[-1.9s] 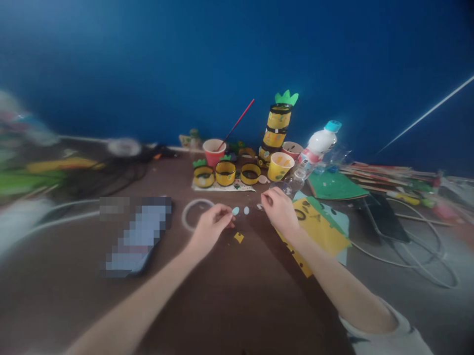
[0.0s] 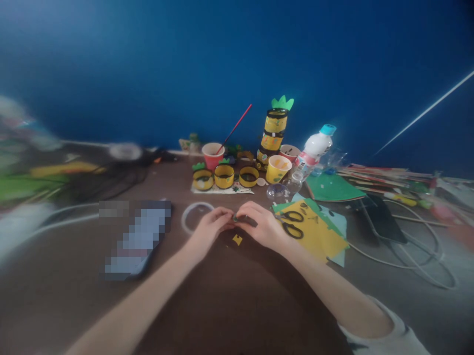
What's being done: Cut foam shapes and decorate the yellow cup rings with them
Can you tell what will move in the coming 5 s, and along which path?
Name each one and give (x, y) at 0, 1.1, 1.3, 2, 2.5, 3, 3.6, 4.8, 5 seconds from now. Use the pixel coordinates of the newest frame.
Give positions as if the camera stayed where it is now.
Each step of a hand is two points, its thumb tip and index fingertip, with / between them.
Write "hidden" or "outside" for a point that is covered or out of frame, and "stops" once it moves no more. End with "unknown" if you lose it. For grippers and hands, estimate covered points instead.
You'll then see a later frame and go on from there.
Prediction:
small pale blue foam oval: (234, 217) (243, 209) (248, 202) (255, 187) (255, 182) hidden hidden hidden hidden
left hand: (233, 214)/(233, 215) (239, 212)/(244, 195) (247, 203)/(246, 191) (253, 188)/(253, 188) (242, 192)/(253, 182) (242, 184)/(254, 175) (251, 158)/(254, 161) (245, 178)/(254, 172) (245, 177)/(253, 172)
right hand: (239, 222)/(236, 220) (248, 211)/(249, 212) (252, 204)/(255, 205) (268, 196)/(266, 187) (261, 177)/(257, 178) (261, 177)/(261, 179) (251, 179)/(250, 180) stops

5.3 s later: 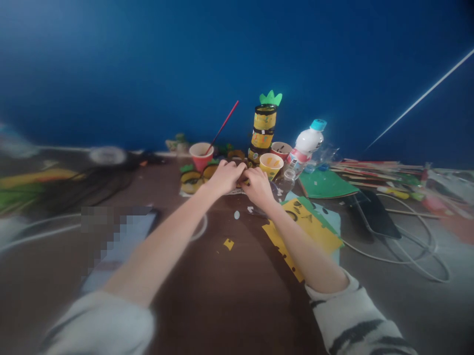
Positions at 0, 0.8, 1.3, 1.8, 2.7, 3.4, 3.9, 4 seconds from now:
left hand: (237, 179)/(243, 173) (236, 178)/(244, 170) (233, 184)/(246, 171) (234, 180)/(246, 170) (234, 182)/(245, 170) (228, 182)/(244, 174) stops
right hand: (243, 182)/(240, 184) (252, 179)/(243, 178) (250, 183)/(243, 181) (246, 184)/(242, 181) (241, 185)/(239, 182) (253, 179)/(248, 178) (254, 189)/(249, 188) (249, 197)/(243, 197)

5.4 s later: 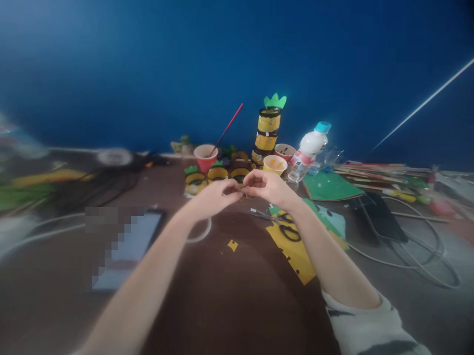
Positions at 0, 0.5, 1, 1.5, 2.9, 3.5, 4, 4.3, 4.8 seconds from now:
left hand: (241, 194)/(241, 197) (237, 185)/(238, 189) (240, 186)/(242, 189) (241, 185)/(241, 190) (233, 195)/(246, 198) (226, 186)/(238, 183) (232, 170)/(243, 174) (233, 174)/(242, 180) (236, 175)/(245, 182)
right hand: (243, 191)/(245, 187) (242, 184)/(241, 180) (245, 182)/(241, 187) (247, 181)/(243, 185) (250, 181)/(248, 185) (248, 186)/(249, 188) stops

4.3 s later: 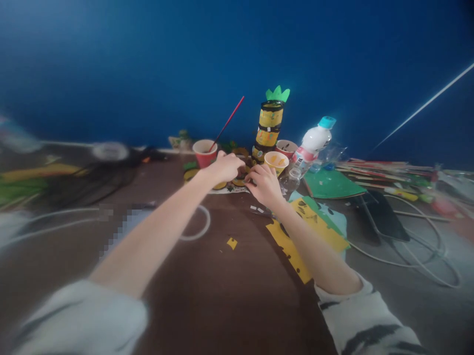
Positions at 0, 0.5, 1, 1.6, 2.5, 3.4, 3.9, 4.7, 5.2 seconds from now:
left hand: (233, 170)/(242, 176) (236, 172)/(246, 179) (237, 173)/(246, 180) (238, 173)/(246, 179) (239, 178)/(242, 182) (243, 180)/(241, 183) stops

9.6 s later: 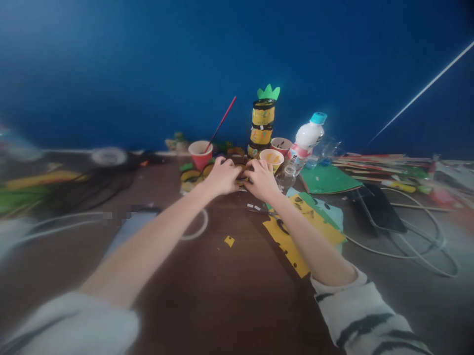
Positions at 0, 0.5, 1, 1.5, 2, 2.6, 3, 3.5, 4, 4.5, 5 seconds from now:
left hand: (239, 185)/(238, 178) (231, 179)/(235, 177) (235, 182)/(235, 178) (241, 183)/(237, 179) (241, 183)/(238, 180) (241, 183)/(237, 180) (241, 183)/(238, 180) (240, 184)/(238, 182) (238, 186)/(237, 182) (231, 180)/(234, 180) (233, 180)/(234, 180)

